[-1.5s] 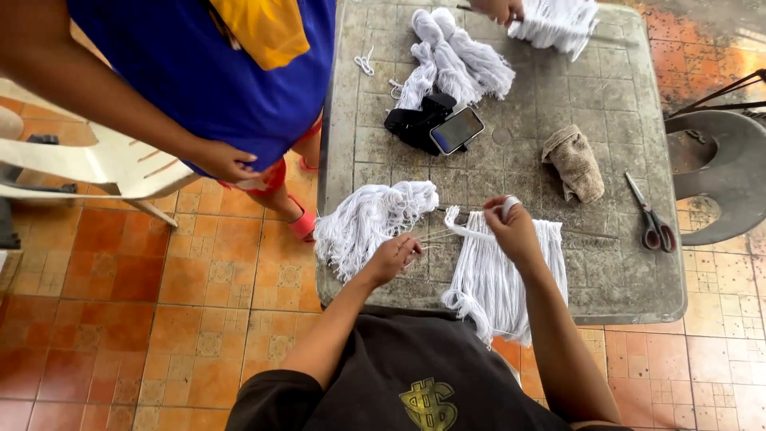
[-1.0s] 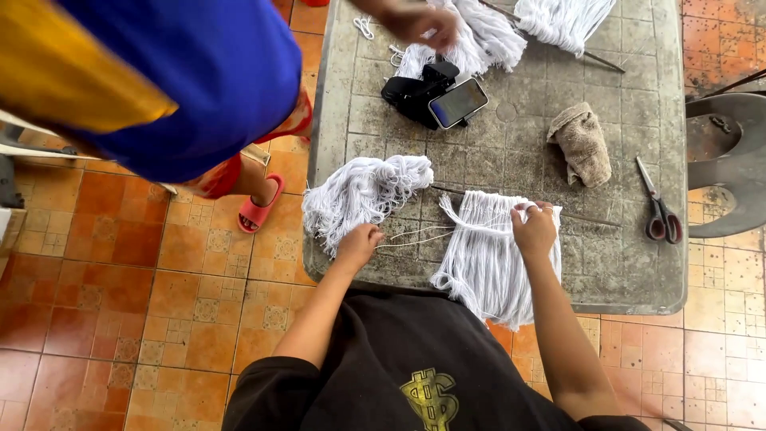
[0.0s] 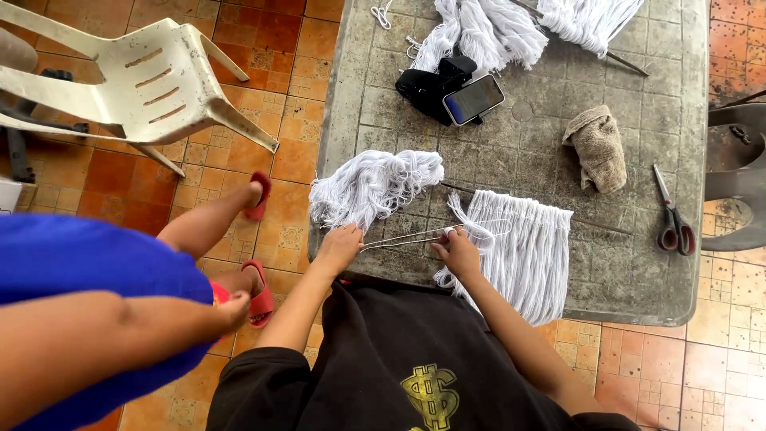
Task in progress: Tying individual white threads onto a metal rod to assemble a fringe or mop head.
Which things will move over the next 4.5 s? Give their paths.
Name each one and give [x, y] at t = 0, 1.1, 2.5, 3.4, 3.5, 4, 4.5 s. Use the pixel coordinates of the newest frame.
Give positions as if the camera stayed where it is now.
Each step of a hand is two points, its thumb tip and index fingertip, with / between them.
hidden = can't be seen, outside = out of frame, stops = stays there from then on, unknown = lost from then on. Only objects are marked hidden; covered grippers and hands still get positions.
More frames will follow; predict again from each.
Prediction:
white thread bundle: [464, 230] [456, 217] [485, 200] [498, 210] stops
left hand: [361, 246]/[356, 241] [425, 194]/[433, 182] [451, 227]/[457, 225] [474, 211]/[484, 207] [471, 210]/[481, 203] [477, 204]/[472, 205] [477, 200]/[476, 200]
right hand: [434, 247]/[444, 244] [437, 218]/[440, 220] [452, 201]/[451, 192] [474, 214]/[478, 208] [474, 210]/[475, 209] [482, 204]/[476, 201] [486, 199]/[476, 201]

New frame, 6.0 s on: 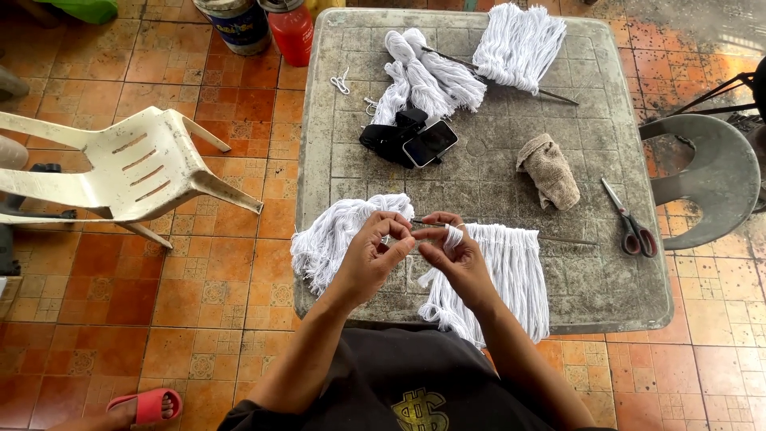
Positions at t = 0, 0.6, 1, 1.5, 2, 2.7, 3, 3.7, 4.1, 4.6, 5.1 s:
white thread bundle: [445, 241] [432, 239] [411, 247] [420, 247] [428, 242] [420, 254] [416, 249] [423, 256] [423, 252] [478, 272] [410, 255]
left hand: [412, 240]/[408, 246] [406, 255]/[400, 260] [399, 235]/[397, 238] [387, 228]/[388, 235] [407, 250]/[405, 251] [408, 252]/[407, 248] [412, 253]/[404, 257] [419, 278]/[422, 291] [376, 248]/[376, 242] [370, 225]/[372, 222] [376, 232]/[373, 233]
right hand: [415, 248]/[411, 236] [415, 237]/[415, 235] [418, 237]/[400, 241] [406, 255]/[401, 263] [402, 263]/[403, 252] [432, 231]/[403, 230] [434, 228]/[402, 215] [441, 224]/[410, 215] [494, 203]/[478, 201] [563, 240]/[552, 263] [385, 229]/[386, 231]

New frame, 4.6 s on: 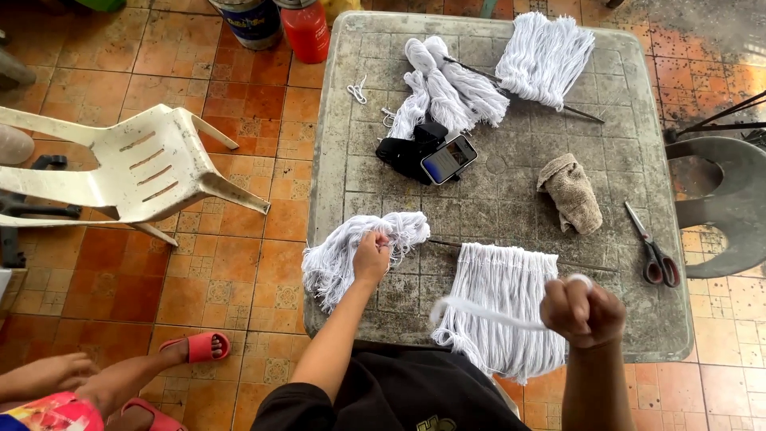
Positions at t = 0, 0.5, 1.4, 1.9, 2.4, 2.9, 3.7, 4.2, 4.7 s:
white thread bundle: [503, 318] [425, 282] [469, 345] [492, 298] [485, 300] [479, 297] [438, 294] [473, 281] [433, 291]
left hand: [384, 248]/[386, 245] [390, 257]/[387, 257] [444, 277]/[466, 270] [387, 301]/[393, 297] [400, 302]/[396, 298] [369, 312]/[362, 307] [411, 294]/[401, 294] [347, 270]/[349, 269] [414, 293]/[409, 292]
right hand: [597, 294]/[584, 318] [401, 256]/[401, 256] [462, 323]/[480, 347] [534, 278]/[529, 271] [449, 302]/[449, 301] [477, 300]/[470, 296] [409, 301]/[410, 300] [502, 261]/[509, 261] [422, 288]/[420, 281]

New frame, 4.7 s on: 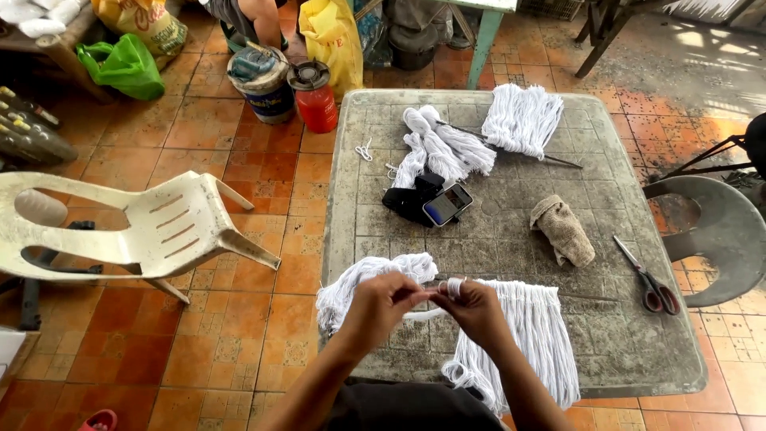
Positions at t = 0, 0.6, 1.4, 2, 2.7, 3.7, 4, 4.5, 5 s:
white thread bundle: [440, 299] [457, 291] [452, 298] [458, 323] [474, 312] [461, 308] [458, 304] [449, 302] [446, 309]
left hand: [424, 299]/[420, 298] [428, 314]/[435, 308] [418, 314]/[419, 318] [430, 314]/[437, 309] [440, 308]/[437, 313] [435, 302]/[428, 300] [431, 299]/[429, 302] [421, 302]/[415, 303] [406, 298]/[401, 285]
right hand: [431, 300]/[429, 294] [430, 300]/[426, 292] [424, 296]/[426, 291] [429, 314]/[432, 316] [435, 309]/[438, 303] stops

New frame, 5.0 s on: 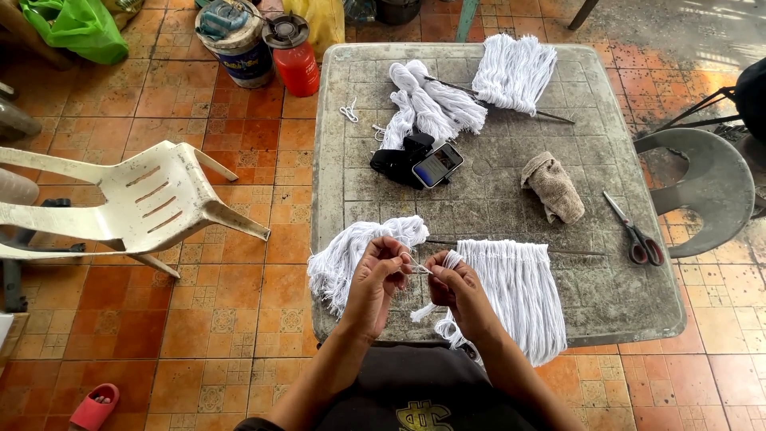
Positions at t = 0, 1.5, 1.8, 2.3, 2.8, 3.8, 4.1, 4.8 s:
white thread bundle: [440, 268] [438, 263] [441, 269] [441, 274] [419, 298] [425, 278] [428, 273] [427, 284]
left hand: [399, 259]/[394, 245] [423, 248]/[424, 247] [436, 282]/[428, 278] [427, 305]/[435, 255] [401, 313]/[394, 316] [419, 266]/[418, 266] [422, 255]/[419, 256] [444, 255]/[435, 250]
right hand: [433, 266]/[428, 266] [430, 270]/[422, 279] [450, 251]/[433, 260] [448, 251]/[433, 257] [482, 253]/[474, 264] [455, 252]/[462, 237] [469, 252]/[469, 244] [464, 254]/[465, 246]

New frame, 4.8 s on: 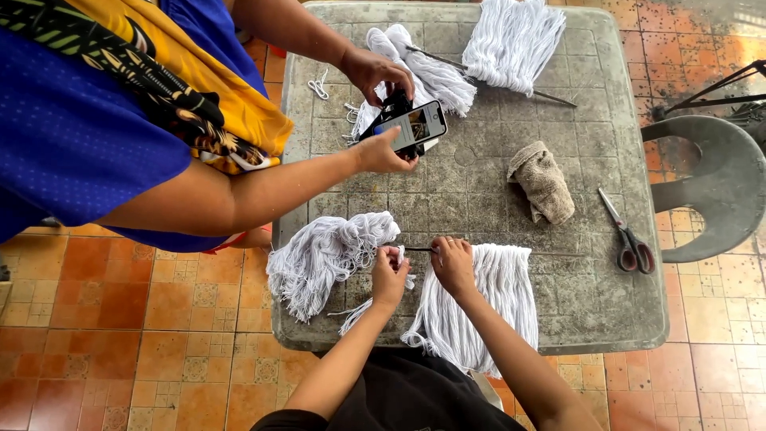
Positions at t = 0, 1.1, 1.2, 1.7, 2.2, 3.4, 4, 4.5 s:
white thread bundle: [385, 291] [421, 295] [416, 296] [393, 290] [414, 307] hidden hidden hidden
thin white thread strands: hidden hidden hidden hidden [358, 302] [383, 303] [378, 295] [393, 308]
left hand: [406, 260]/[397, 254] [417, 337]/[423, 342] [408, 346]/[412, 351] [374, 352]/[379, 359] [359, 302]/[371, 300] [369, 332]/[367, 349] [313, 337]/[316, 333] [359, 356]/[359, 332]
right hand: [432, 255]/[433, 247] [450, 248]/[447, 238] [449, 246]/[446, 238] [449, 249]/[439, 233] [415, 357]/[399, 351] [397, 283]/[390, 269] [430, 273]/[436, 274] [424, 282]/[423, 282]

